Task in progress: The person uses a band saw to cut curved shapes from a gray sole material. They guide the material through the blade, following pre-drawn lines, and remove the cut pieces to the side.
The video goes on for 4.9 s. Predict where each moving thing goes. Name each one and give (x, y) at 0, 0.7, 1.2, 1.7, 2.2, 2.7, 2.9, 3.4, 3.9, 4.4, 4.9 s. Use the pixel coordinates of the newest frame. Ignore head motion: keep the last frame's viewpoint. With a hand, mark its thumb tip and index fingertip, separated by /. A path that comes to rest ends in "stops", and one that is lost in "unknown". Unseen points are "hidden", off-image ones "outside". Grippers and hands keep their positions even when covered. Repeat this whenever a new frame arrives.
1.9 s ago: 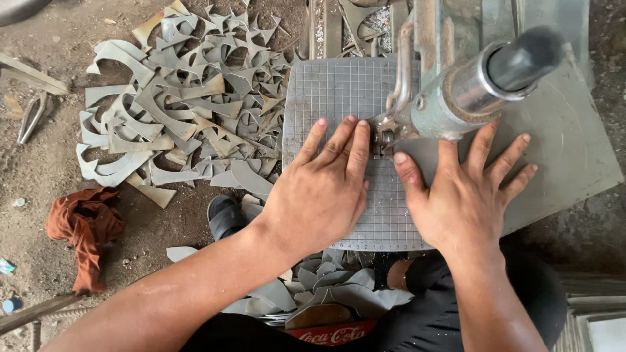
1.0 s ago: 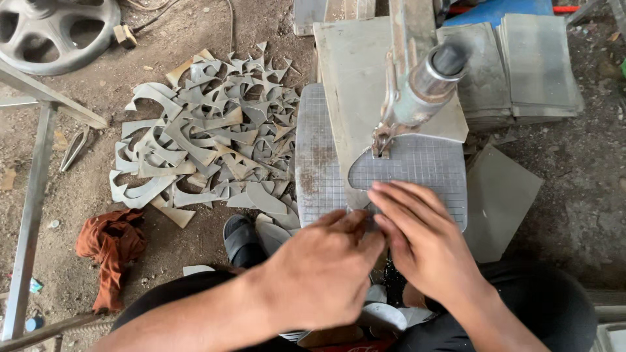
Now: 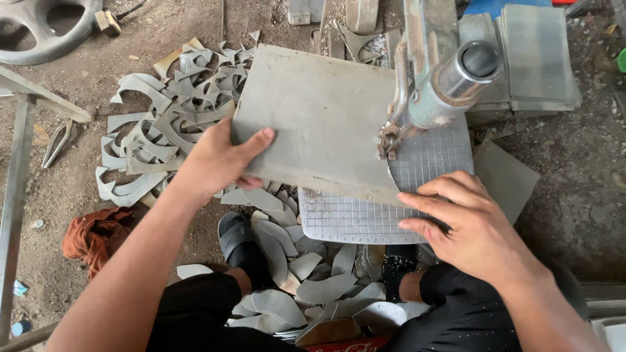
large gray sheet of sole material: (321, 122) (307, 133) (310, 125) (304, 118) (301, 111) (291, 132) (280, 149) (278, 154) (279, 146) (277, 147) (301, 203)
left hand: (270, 135)/(254, 139) (260, 136)/(264, 140) (263, 127)/(264, 134) (270, 115)/(224, 78) (269, 112)/(240, 67) (289, 189)/(261, 136) (327, 255)/(336, 193) (329, 236)/(341, 191) (330, 227)/(341, 183) (333, 215)/(343, 176) (365, 260)/(348, 207)
right hand: (414, 225)/(401, 195) (413, 208)/(398, 189) (405, 197)/(403, 178) (401, 189)/(401, 169) (403, 173)/(400, 154) (413, 152)/(405, 145) (411, 141)/(408, 132) (407, 177)/(408, 154) (406, 167)/(406, 160) (405, 149)/(404, 121) (430, 147)/(436, 128)

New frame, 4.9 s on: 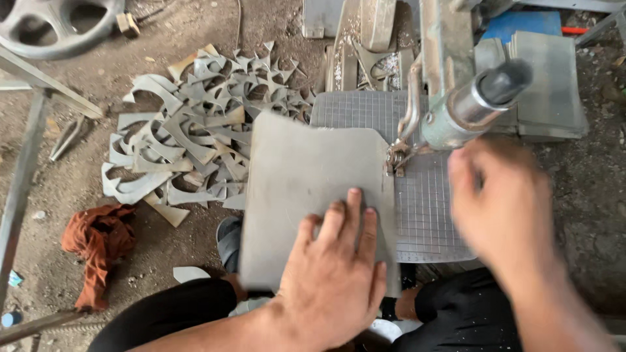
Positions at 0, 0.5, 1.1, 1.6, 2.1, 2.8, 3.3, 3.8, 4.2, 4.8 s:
large gray sheet of sole material: (318, 203) (396, 258) (407, 253) (411, 246) (417, 233) (419, 209) (425, 202) (420, 178) (409, 172) (403, 152)
left hand: (377, 266)/(362, 211) (360, 262)/(368, 197) (371, 254)/(373, 189) (354, 257)/(371, 210) (360, 239)/(375, 192) (356, 207)/(374, 161) (362, 193)/(373, 147) (372, 185)/(370, 143) (370, 177)/(373, 131) (371, 138)/(374, 92)
right hand: (449, 157)/(456, 139) (421, 259)/(418, 225) (430, 243)/(428, 215) (434, 229)/(432, 206) (441, 211)/(440, 189) (435, 182)/(435, 165) (444, 168)/(446, 158) (425, 190)/(431, 148) (417, 197)/(427, 153) (422, 166)/(419, 133)

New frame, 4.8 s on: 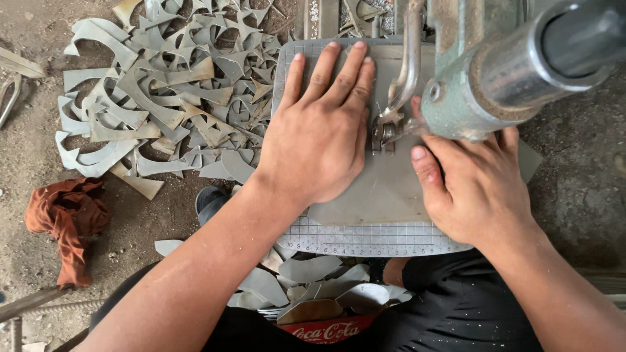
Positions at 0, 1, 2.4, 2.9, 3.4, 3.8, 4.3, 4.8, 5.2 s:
large gray sheet of sole material: (396, 137) (392, 88) (342, 61) (299, 81) (274, 90) (269, 166) (258, 148) (254, 121) (247, 105)
left hand: (358, 120)/(362, 60) (354, 55)/outside (318, 53)/(286, 2) (351, 136)/(325, 36) (347, 148)/(289, 50) (358, 202)/(351, 142) (347, 175)/(349, 117) (342, 144)/(352, 95) (347, 118)/(343, 60)
right hand: (419, 154)/(415, 111) (415, 81)/(405, 37) (368, 15)/outside (316, 14)/outside (369, 9)/outside (418, 197)/(408, 155) (410, 189)/(406, 151) (407, 177)/(407, 144) (408, 159)/(430, 119)

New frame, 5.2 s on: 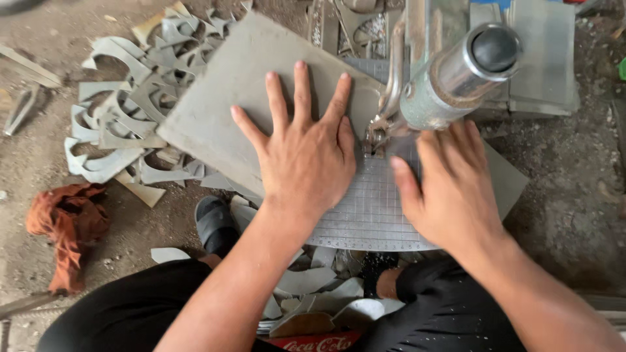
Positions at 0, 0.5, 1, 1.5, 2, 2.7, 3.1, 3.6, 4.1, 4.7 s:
large gray sheet of sole material: (259, 108) (268, 152) (423, 216) (434, 155) (424, 149) (421, 148) (422, 135) (427, 126) (440, 139) (447, 144)
left hand: (345, 122)/(343, 74) (315, 139)/(317, 96) (339, 226)/(339, 180) (361, 167)/(347, 115) (360, 157)/(348, 104) (352, 152)/(352, 98) (356, 141)/(356, 84) (357, 121)/(363, 65) (370, 82)/(382, 40) (388, 58)/(400, 34)
right hand: (398, 160)/(418, 126) outside/(356, 330) (377, 270)/(397, 220) (418, 197)/(420, 144) (411, 191)/(418, 143) (407, 193)/(418, 147) (408, 170)/(413, 126) (412, 155)/(423, 123) (420, 160)/(448, 113) (412, 162)/(451, 116)

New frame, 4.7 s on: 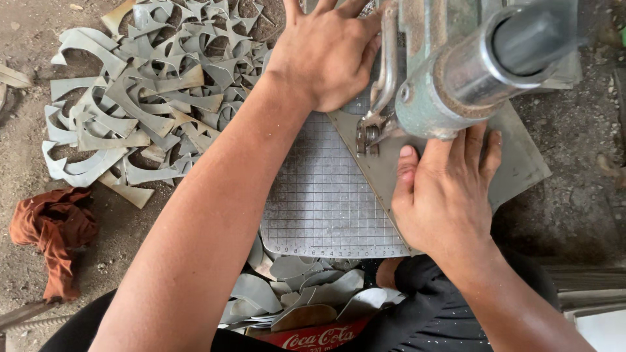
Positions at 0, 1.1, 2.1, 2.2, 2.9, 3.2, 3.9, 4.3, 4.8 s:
large gray sheet of sole material: (440, 137) (470, 112) (367, 253) (366, 252) (363, 242) (362, 240) (365, 213) (364, 198) (367, 182)
left hand: (372, 41)/(385, 12) outside (363, 259)/(333, 201) (365, 258)/(332, 198) (365, 251)/(332, 190) (361, 240)/(331, 180) (389, 213)/(329, 132) (390, 198)/(329, 116) (397, 183)/(331, 92)
right hand: (403, 158)/(444, 105) (402, 129)/(409, 110) (408, 255)/(405, 205) (410, 250)/(405, 203) (411, 241)/(404, 196) (410, 232)/(402, 191) (415, 208)/(405, 170) (414, 192)/(404, 154) (413, 175)/(405, 139)

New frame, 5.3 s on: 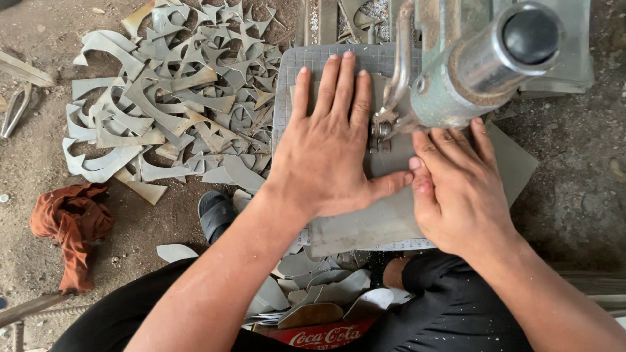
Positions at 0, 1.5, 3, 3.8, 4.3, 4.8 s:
large gray sheet of sole material: (381, 161) (387, 129) (405, 84) (412, 84) (424, 102) (461, 146)
left hand: (412, 178)/(356, 71) (350, 124)/(336, 67) (376, 40)/(379, 29) unknown
right hand: (418, 170)/(420, 127) (412, 135)/(410, 115) (402, 99)/(419, 90) (414, 154)/(397, 93) (412, 174)/(417, 117) (395, 182)/(437, 130)

